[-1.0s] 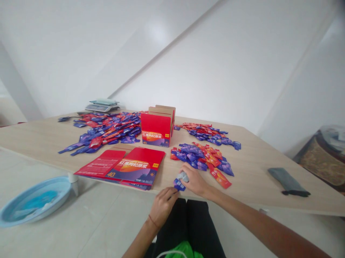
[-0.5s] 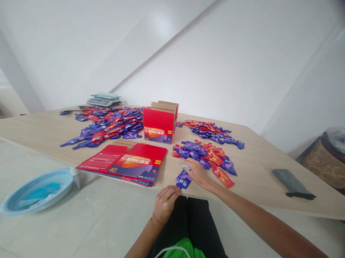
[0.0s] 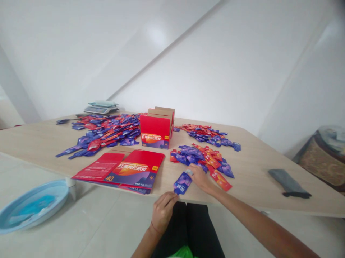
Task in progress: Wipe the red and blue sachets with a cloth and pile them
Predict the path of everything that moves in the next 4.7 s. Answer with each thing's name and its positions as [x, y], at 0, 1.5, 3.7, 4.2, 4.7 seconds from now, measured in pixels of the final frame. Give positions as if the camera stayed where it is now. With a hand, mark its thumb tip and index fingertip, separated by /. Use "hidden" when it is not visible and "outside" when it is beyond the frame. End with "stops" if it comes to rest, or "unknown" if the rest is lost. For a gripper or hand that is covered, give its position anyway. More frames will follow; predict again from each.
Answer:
grey cloth: [190, 172] [248, 176] [247, 179] [248, 178] [253, 175]
blue sachet: [183, 183] [188, 166] hidden hidden hidden
red sachet: hidden hidden [216, 140] [217, 143] [230, 141]
left hand: [175, 200]/[181, 198] [199, 172]/[210, 173] [215, 122]/[214, 122] [217, 149]/[215, 141] [226, 147]/[227, 138]
right hand: [189, 172]/[186, 173] [248, 176]/[243, 173] [245, 177]/[243, 174] [246, 176]/[243, 173] [253, 172]/[249, 171]

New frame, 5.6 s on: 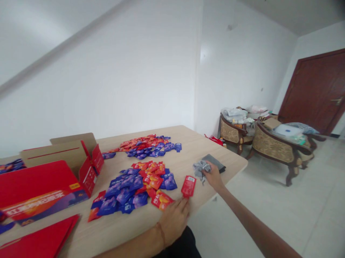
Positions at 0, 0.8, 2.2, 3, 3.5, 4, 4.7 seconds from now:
grey cloth: hidden [193, 194] hidden [202, 169] [189, 195] [182, 204] [206, 174]
red sachet: [189, 186] [186, 185] [191, 191] [194, 193] [192, 200] [194, 190] [195, 190]
left hand: [188, 212]/[190, 202] [190, 221]/[192, 206] [189, 220]/[190, 211] [188, 213]/[189, 206] [186, 218]/[189, 208] [186, 219]/[190, 209] [196, 206]/[192, 199]

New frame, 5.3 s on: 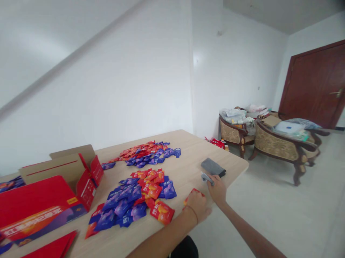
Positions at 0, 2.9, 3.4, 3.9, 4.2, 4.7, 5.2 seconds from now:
grey cloth: [206, 178] [205, 182] [205, 180] [202, 182] [201, 182] [195, 187] [192, 189]
red sachet: hidden [169, 146] [183, 196] [185, 196] [189, 195] [193, 199] [194, 202]
left hand: [212, 212]/[202, 204] [163, 141]/[165, 138] [183, 185]/[188, 185] [187, 224]/[193, 213] [188, 228]/[193, 217] [186, 230]/[193, 218] [184, 232]/[193, 218]
right hand: [209, 180]/[207, 176] [208, 184]/[206, 179] [209, 182]/[205, 177] [210, 184]/[202, 177] [202, 184]/[201, 179] [194, 186]/[193, 183] [193, 191]/[191, 194]

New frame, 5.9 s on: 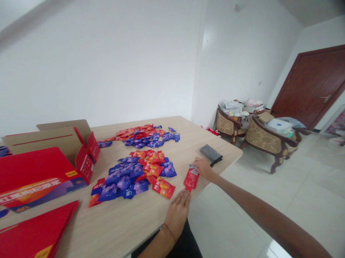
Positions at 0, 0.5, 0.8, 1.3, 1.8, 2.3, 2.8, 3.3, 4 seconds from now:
grey cloth: [194, 166] [206, 155] [203, 157] [182, 187] [186, 175] [192, 163] [202, 164] stops
red sachet: [191, 178] [190, 180] [188, 177] [189, 176] [188, 183] [188, 178] [188, 178] [186, 175] [182, 185]
left hand: [183, 204]/[190, 194] [184, 193]/[188, 188] [182, 189]/[185, 187] [183, 204]/[187, 195] [183, 204]/[189, 195] [183, 205]/[188, 195] outside [202, 182]/[193, 172] [204, 203]/[202, 202]
right hand: [194, 167]/[192, 169] [207, 154]/[205, 153] [204, 156]/[202, 155] [183, 188]/[182, 188] [186, 175]/[183, 175] [194, 162]/[192, 161] [204, 162]/[202, 161] stops

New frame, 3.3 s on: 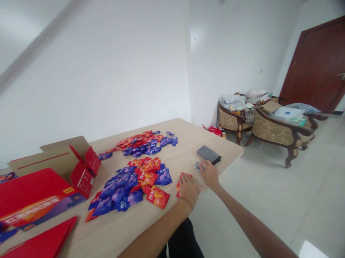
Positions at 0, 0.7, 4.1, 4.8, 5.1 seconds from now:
red sachet: [183, 181] [177, 193] hidden hidden hidden
left hand: [200, 187]/[190, 177] [199, 211]/[197, 210] [177, 188]/[183, 187] [190, 216]/[191, 200] [183, 211]/[188, 200]

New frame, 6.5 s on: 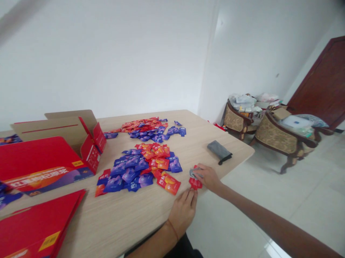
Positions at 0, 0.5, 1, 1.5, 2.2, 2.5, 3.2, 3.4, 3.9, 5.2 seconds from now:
grey cloth: [194, 174] [209, 154] [215, 153] [206, 158] [198, 171] [193, 183] [196, 166] [192, 183] [196, 167] [208, 160]
red sachet: [196, 181] [197, 182] [194, 173] [197, 175] [198, 178] [197, 174] [197, 177] [197, 174] [197, 178] [202, 170]
left hand: [194, 202]/[198, 193] [194, 201]/[195, 201] [189, 185]/[192, 184] [197, 196]/[200, 189] [193, 198]/[199, 191] [195, 199]/[199, 190] [194, 198]/[199, 191] [194, 198]/[199, 190] [193, 200]/[199, 191] [209, 175]/[201, 169]
right hand: [195, 175]/[193, 175] [210, 154]/[209, 153] [217, 154]/[215, 152] [206, 158]/[204, 157] [200, 169]/[195, 168] [194, 183]/[191, 182] [198, 165]/[194, 164] [193, 182]/[190, 181] [196, 167]/[194, 167] [211, 160]/[208, 157]

